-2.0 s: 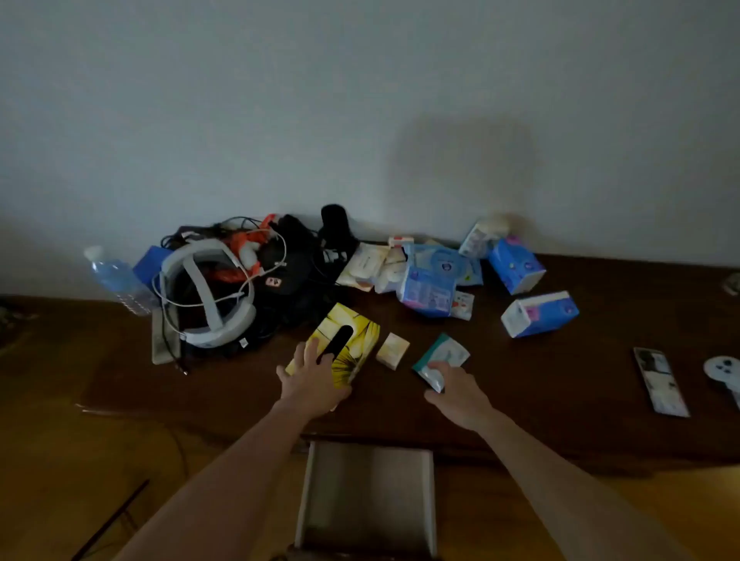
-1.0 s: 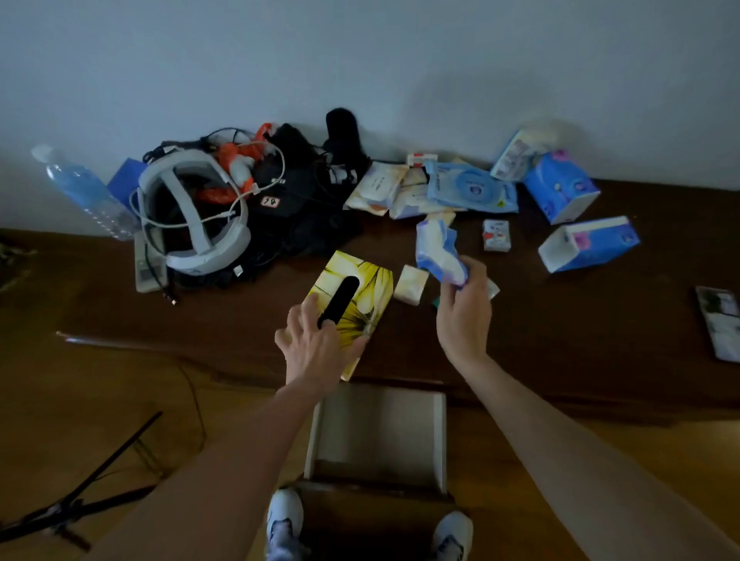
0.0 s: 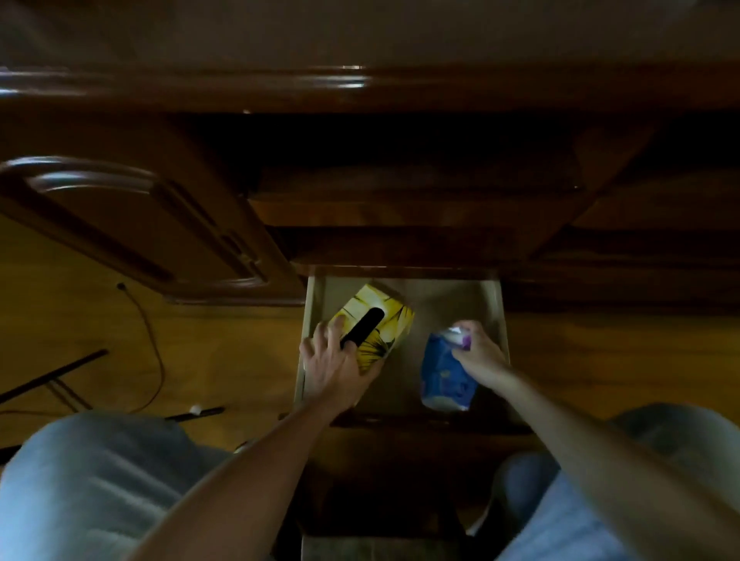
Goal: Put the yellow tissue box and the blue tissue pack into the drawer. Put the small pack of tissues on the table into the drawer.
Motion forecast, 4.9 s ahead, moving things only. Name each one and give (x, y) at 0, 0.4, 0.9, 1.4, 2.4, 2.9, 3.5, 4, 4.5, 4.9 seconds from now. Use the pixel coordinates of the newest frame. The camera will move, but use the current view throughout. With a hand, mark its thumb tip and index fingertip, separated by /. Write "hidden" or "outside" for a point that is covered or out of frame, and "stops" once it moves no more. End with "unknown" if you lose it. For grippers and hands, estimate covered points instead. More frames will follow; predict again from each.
yellow tissue box: (368, 330) (352, 367) (335, 372) (339, 362) (341, 360) (336, 425) stops
blue soft tissue pack: (447, 370) (441, 383) (417, 378) (403, 361) (346, 298) (351, 304) stops
small cream tissue pack: outside outside outside outside outside outside outside (469, 78) (388, 349) (394, 394)
teal and white wipes pack: outside outside outside outside outside outside outside (600, 123) (446, 408) (446, 408)
left hand: (380, 358)/(349, 352) (371, 382)/(335, 369) (350, 398)/(330, 395) (355, 372)/(346, 339) (350, 373)/(342, 349) (344, 224)/(348, 197) outside (478, 120)/(465, 34) (395, 365)/(383, 330) (396, 351)/(386, 343)
right hand: (451, 345)/(455, 324) (454, 362)/(454, 354) (427, 355)/(435, 339) (419, 342)/(428, 339) (362, 305)/(365, 299) (445, 217)/(433, 219) outside (534, 139)/(541, 80) (478, 366)/(496, 327) (446, 329)/(446, 322)

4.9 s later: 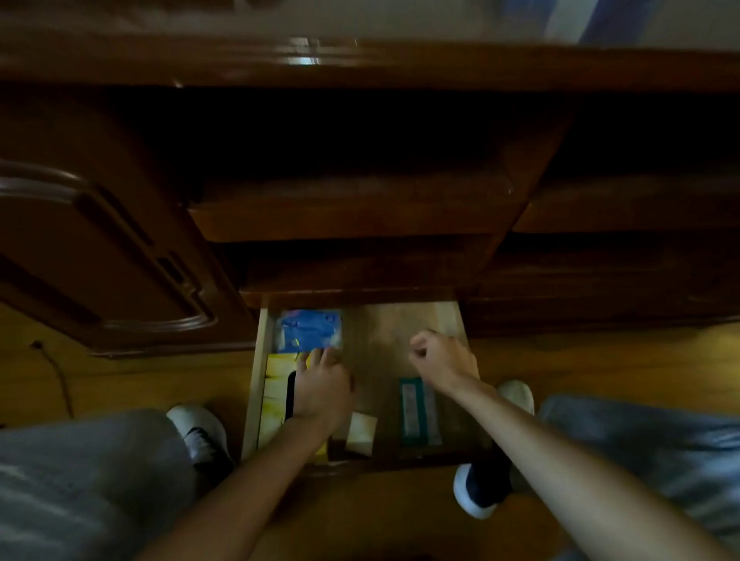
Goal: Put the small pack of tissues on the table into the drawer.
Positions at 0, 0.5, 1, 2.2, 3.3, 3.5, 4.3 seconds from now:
small pale blue tissue pack with red print: outside outside hidden hidden (397, 405) (376, 425) (341, 382)
small cream tissue pack: outside outside outside (431, 30) (276, 353) (249, 370) (235, 379)
orange and lavender wipes pack: outside outside outside outside (306, 362) (280, 376) (265, 382)
left hand: (358, 377)/(347, 370) outside outside (454, 37)/outside (281, 349)/(267, 331) (248, 360)/(236, 352) (237, 371)/(223, 358)
right hand: (409, 347)/(409, 341) outside outside (510, 11)/(511, 12) (387, 399)/(392, 388) (362, 411)/(371, 405) (351, 387)/(348, 368)

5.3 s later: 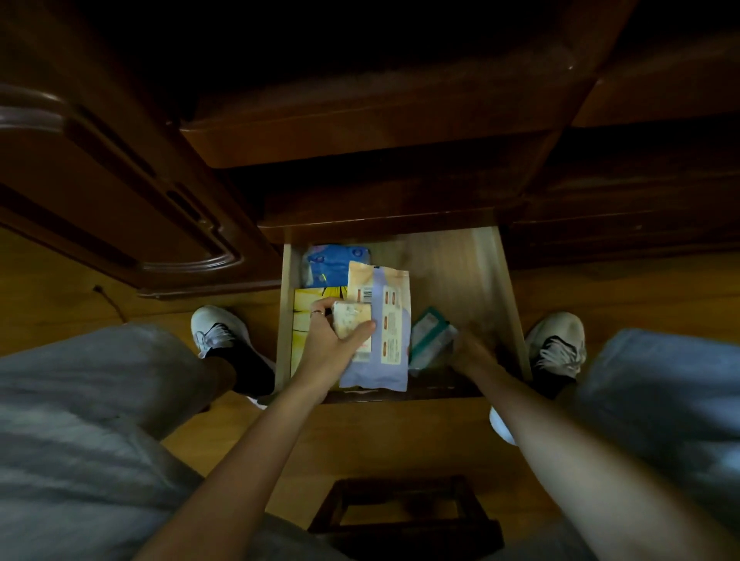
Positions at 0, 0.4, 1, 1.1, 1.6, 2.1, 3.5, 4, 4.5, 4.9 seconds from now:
teal and white wipes pack: (431, 339) (420, 340) (386, 282) (368, 288) (400, 277) (360, 302) (471, 337) stops
small cream tissue pack: (351, 323) (328, 321) hidden hidden hidden hidden (362, 313) (382, 297) (370, 295) (364, 296)
orange and lavender wipes pack: (377, 327) (349, 320) (373, 307) (396, 326) (394, 329) (340, 287) (462, 310) stops
left hand: (371, 324)/(344, 306) (346, 320)/(318, 308) (380, 303)/(393, 299) (383, 307)/(390, 300) (369, 300)/(371, 303) (335, 276)/(342, 279) (353, 310)/(335, 302) (313, 334)/(318, 324) (324, 326)/(330, 319) (322, 328)/(327, 323)
right hand: (449, 346)/(451, 332) (417, 352)/(442, 310) (399, 287)/(400, 254) (386, 293)/(387, 260) (410, 274)/(429, 251) (391, 301)/(375, 313) (367, 308)/(365, 288) (394, 302)/(401, 283) (381, 288)/(376, 281) (381, 301)/(366, 270)

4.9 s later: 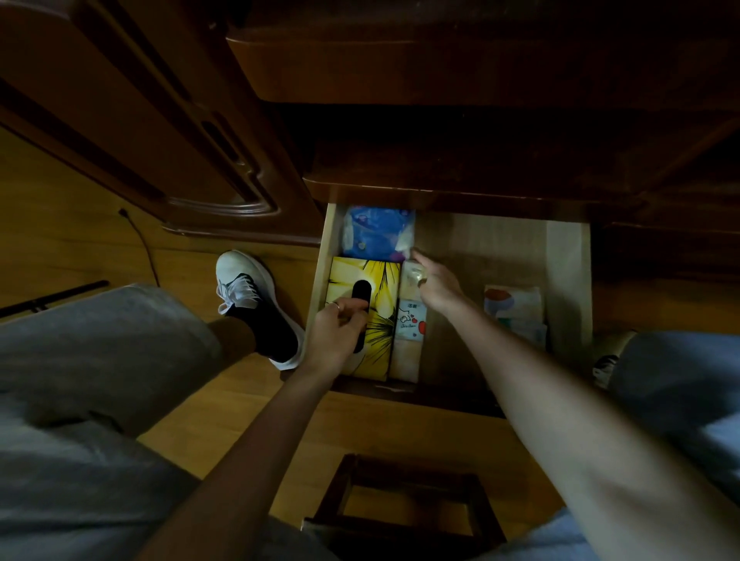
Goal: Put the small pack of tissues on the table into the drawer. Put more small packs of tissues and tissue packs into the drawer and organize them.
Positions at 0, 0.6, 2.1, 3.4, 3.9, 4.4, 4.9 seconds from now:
right hand: (425, 284)/(414, 245) (420, 285)/(423, 259) unknown

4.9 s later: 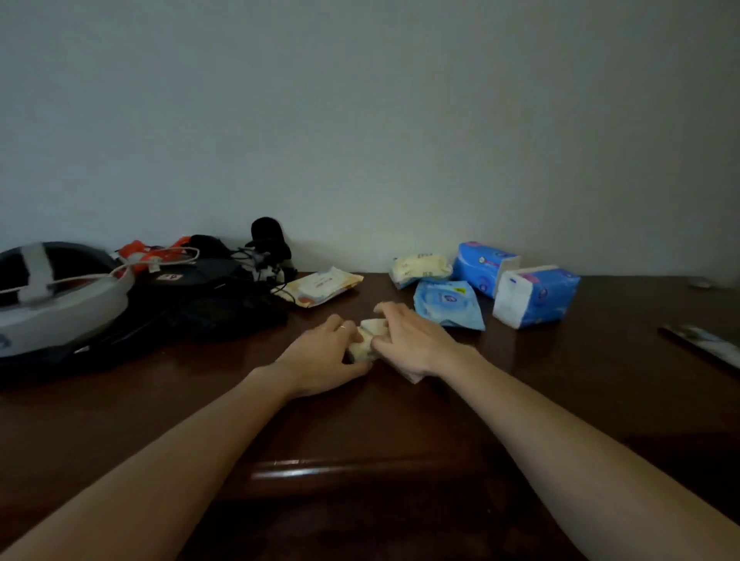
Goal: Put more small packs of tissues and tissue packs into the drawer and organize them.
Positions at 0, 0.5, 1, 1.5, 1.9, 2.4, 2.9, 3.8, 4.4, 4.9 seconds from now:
small white and red tissue pack: (399, 356) (377, 430) outside outside outside stops
small cream tissue pack: (363, 345) (354, 471) outside outside outside outside outside stops
left hand: (373, 362)/(359, 340) (345, 497)/(343, 435) outside outside outside outside outside outside outside outside
right hand: (371, 336)/(377, 310) (378, 420)/(384, 405) outside outside outside outside outside outside outside outside

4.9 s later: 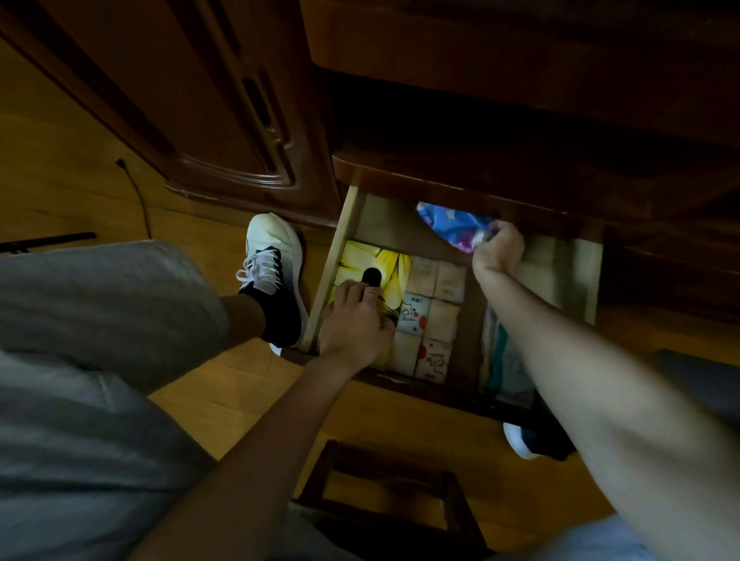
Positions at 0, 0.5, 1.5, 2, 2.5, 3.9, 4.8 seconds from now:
blue soft tissue pack: (456, 227) (487, 300) (425, 339) (426, 345) (435, 358) stops
left hand: (387, 318)/(376, 291) (386, 310)/(374, 286) (414, 354)/(407, 324) (394, 348)/(401, 319) (419, 296)/(423, 274) outside unknown
right hand: (489, 238)/(487, 232) (525, 303)/(526, 276) (411, 353)/(428, 299) (420, 359)/(427, 298) (468, 299)/(463, 274) outside unknown

